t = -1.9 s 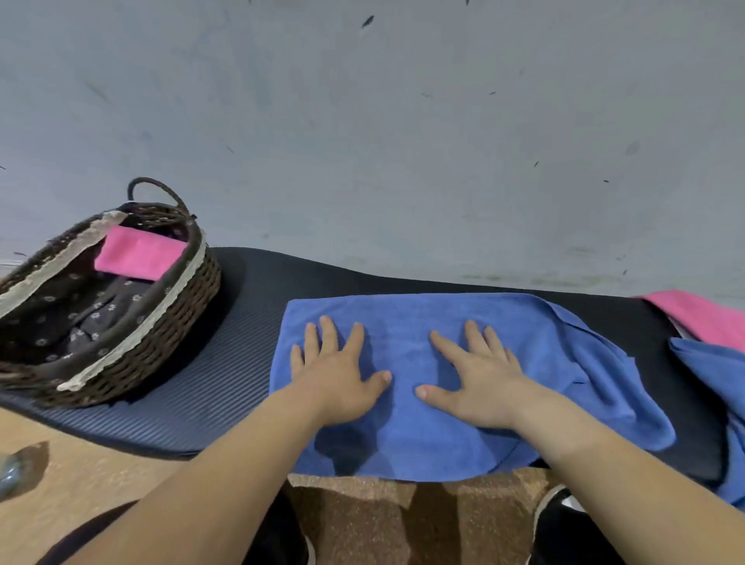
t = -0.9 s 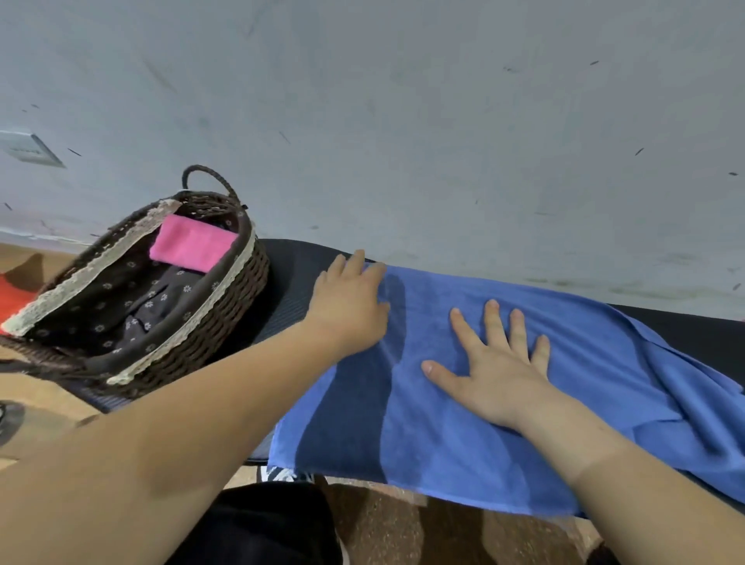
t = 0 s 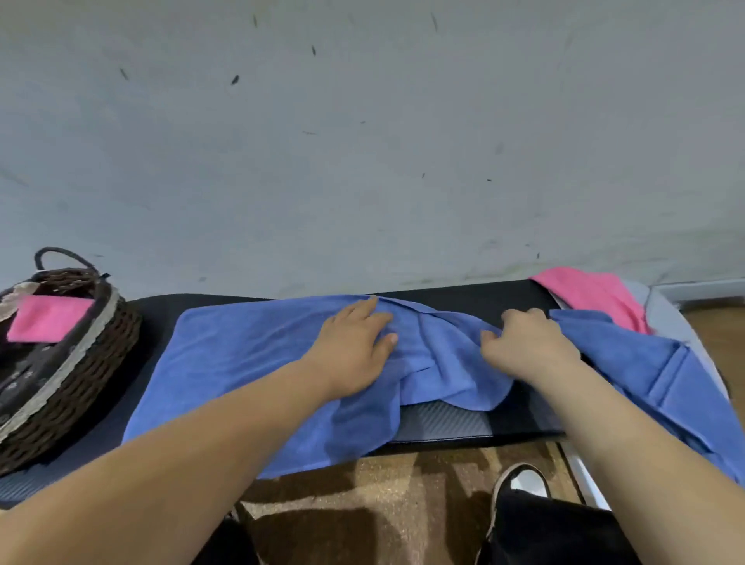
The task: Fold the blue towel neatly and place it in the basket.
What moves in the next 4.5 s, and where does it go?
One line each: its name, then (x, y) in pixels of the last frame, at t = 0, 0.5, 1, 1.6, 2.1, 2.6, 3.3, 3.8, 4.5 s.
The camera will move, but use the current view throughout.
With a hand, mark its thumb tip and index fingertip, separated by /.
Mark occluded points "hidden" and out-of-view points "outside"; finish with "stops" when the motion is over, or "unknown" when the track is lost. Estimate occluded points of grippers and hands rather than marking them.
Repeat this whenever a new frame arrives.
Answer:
blue towel: (326, 370) (320, 343) (398, 380) (361, 357) (407, 375) (460, 388) (347, 381) (332, 360) (325, 382)
left hand: (390, 336)/(387, 318) (470, 329)/(476, 323) (469, 246)/(475, 256) (502, 349)/(491, 310) (525, 316)/(516, 314) (547, 272)/(552, 288) (340, 267)/(332, 280) (257, 298)/(255, 314) (243, 393)/(231, 378)
right hand: (489, 334)/(502, 337) (501, 370)/(516, 373) (492, 326)/(493, 352) (545, 369)/(563, 386) (542, 386)/(550, 396) (604, 329)/(620, 357) (358, 332)/(375, 350) (239, 356)/(254, 365) (343, 385)/(364, 334)

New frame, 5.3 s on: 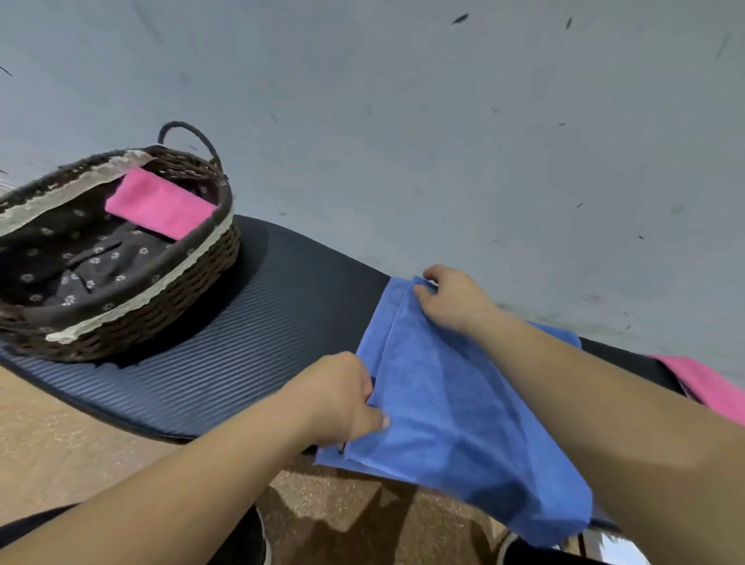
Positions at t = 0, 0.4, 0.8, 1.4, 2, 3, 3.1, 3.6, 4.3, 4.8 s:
blue towel: (454, 402) (452, 401) (449, 400) (446, 402) (434, 392) (451, 396) (449, 396) (484, 398) (490, 386) (488, 391)
left hand: (379, 416)/(349, 409) (365, 412)/(353, 416) (351, 411)/(345, 418) (338, 403)/(321, 399) (303, 328)/(309, 311) (427, 407)/(392, 339) (432, 398)/(393, 337) (473, 385)/(470, 331) (483, 436)/(457, 395) (394, 485)/(416, 456)
right hand: (420, 288)/(424, 285) (431, 268)/(431, 274) (407, 251)/(410, 257) (427, 295)/(429, 278) (516, 343)/(521, 332) (521, 374)/(520, 339) (486, 394)/(486, 345) (506, 446)/(545, 393) (501, 432)/(514, 373) (509, 526)/(524, 475)

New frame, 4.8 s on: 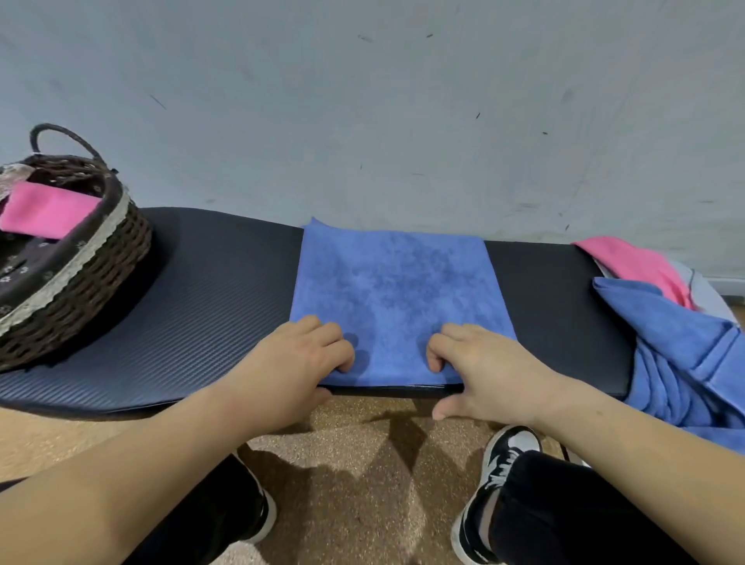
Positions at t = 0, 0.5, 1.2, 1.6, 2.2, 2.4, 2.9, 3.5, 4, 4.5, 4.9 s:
blue towel: (398, 306) (396, 301) (397, 325) (392, 302) (388, 307) (379, 307) (369, 300) (404, 311) (419, 313) stops
left hand: (327, 407)/(338, 377) (302, 357)/(317, 353) (294, 318)/(296, 333) (299, 252)/(305, 260) (314, 284)/(307, 270) (310, 281)/(302, 272) (299, 256)/(289, 261) (400, 251)/(388, 248) (409, 282)/(418, 271) (436, 341)/(445, 285) (404, 301)/(397, 275)
right hand: (429, 414)/(438, 369) (478, 365)/(473, 357) (506, 328)/(508, 329) (478, 254)/(479, 260) (444, 278)/(448, 259) (432, 295)/(437, 266) (432, 299)/(435, 263) (439, 272)/(446, 290) (433, 285)/(456, 301) (451, 287)/(460, 258) (438, 326)/(438, 266)

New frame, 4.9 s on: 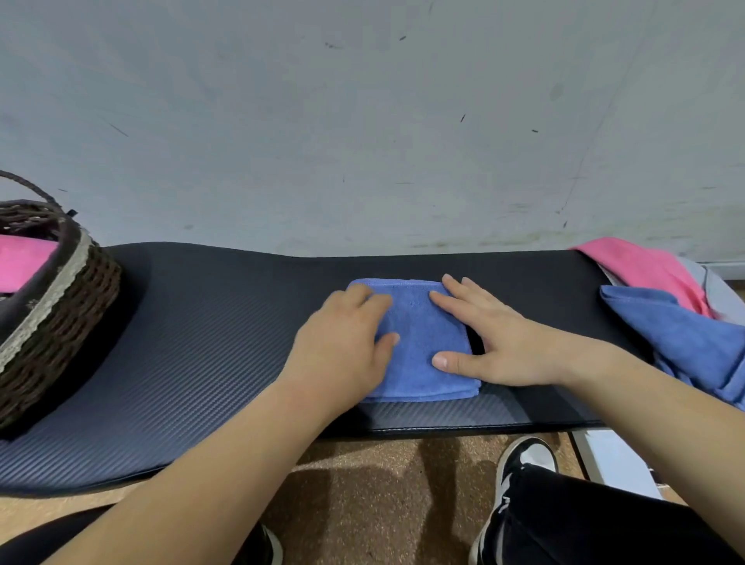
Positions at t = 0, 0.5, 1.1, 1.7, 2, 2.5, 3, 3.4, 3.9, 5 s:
blue towel: (410, 340) (397, 338) (407, 335) (410, 342) (412, 340) (408, 334) (273, 282) (2, 269) outside outside
left hand: (396, 334)/(386, 305) (366, 328)/(344, 318) (418, 336)/(407, 330) (441, 373)/(429, 309) (439, 369)/(400, 297) (376, 354)/(383, 317) (223, 291)/(213, 266) outside outside (29, 317)/(39, 294)
right hand: (435, 360)/(431, 289) (424, 376)/(417, 295) (413, 382)/(404, 291) (447, 305)/(436, 278) (435, 306)/(428, 303) (431, 352)/(415, 311) (309, 298)/(313, 284) (63, 281)/(116, 282) outside outside

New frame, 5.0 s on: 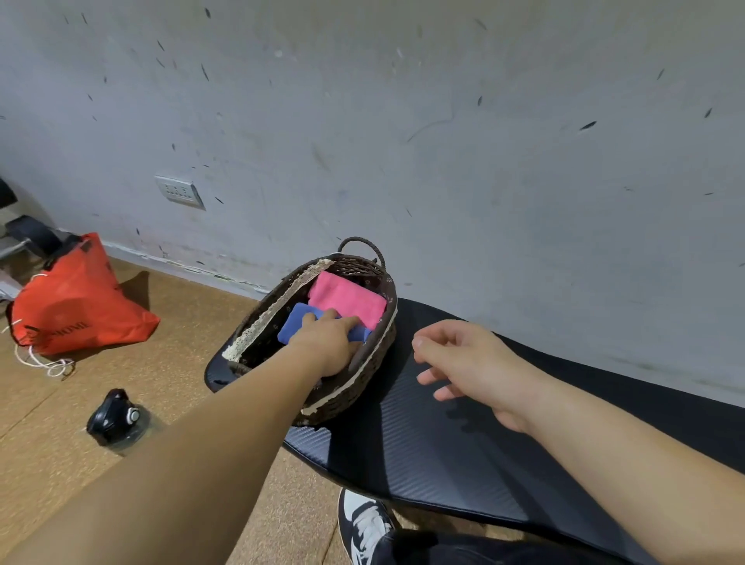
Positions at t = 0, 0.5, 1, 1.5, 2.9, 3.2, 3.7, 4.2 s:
left hand: (355, 343)/(354, 325) (584, 388)/(580, 371) outside outside outside/(720, 485) outside (716, 451)/(742, 471) (645, 422)/(631, 431)
right hand: (418, 337)/(411, 342) (621, 385)/(606, 390) outside outside outside outside outside outside

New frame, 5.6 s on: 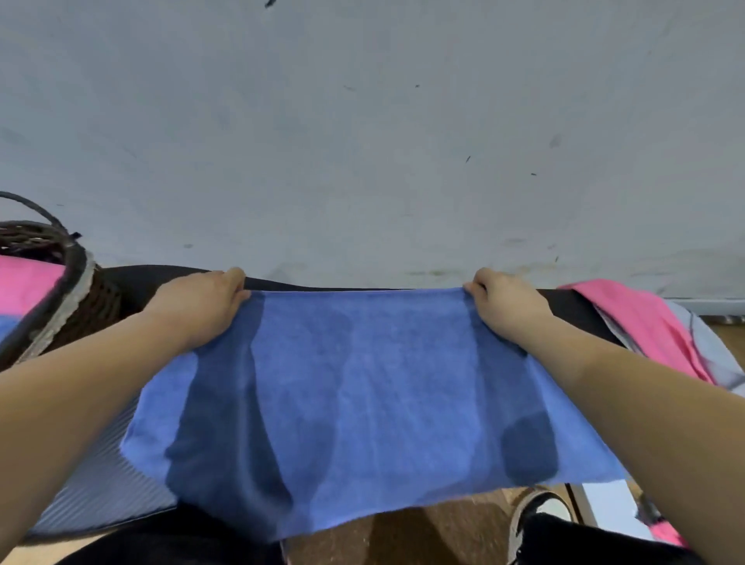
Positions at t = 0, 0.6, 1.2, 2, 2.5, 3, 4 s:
blue towel: (372, 402) (397, 392) (378, 386) (333, 410) (374, 395) (374, 395) (527, 404)
left hand: (245, 288)/(226, 297) (269, 360)/(242, 317) (178, 331)/(187, 309) (108, 401)/(83, 395) (269, 348)/(252, 304) (271, 353)/(261, 306) (534, 267)/(533, 245)
right hand: (472, 281)/(482, 298) (350, 364)/(366, 329) (332, 357)/(354, 313) (286, 409)/(296, 349) (337, 389)/(362, 330) (387, 391)/(392, 346) (588, 411)/(591, 401)

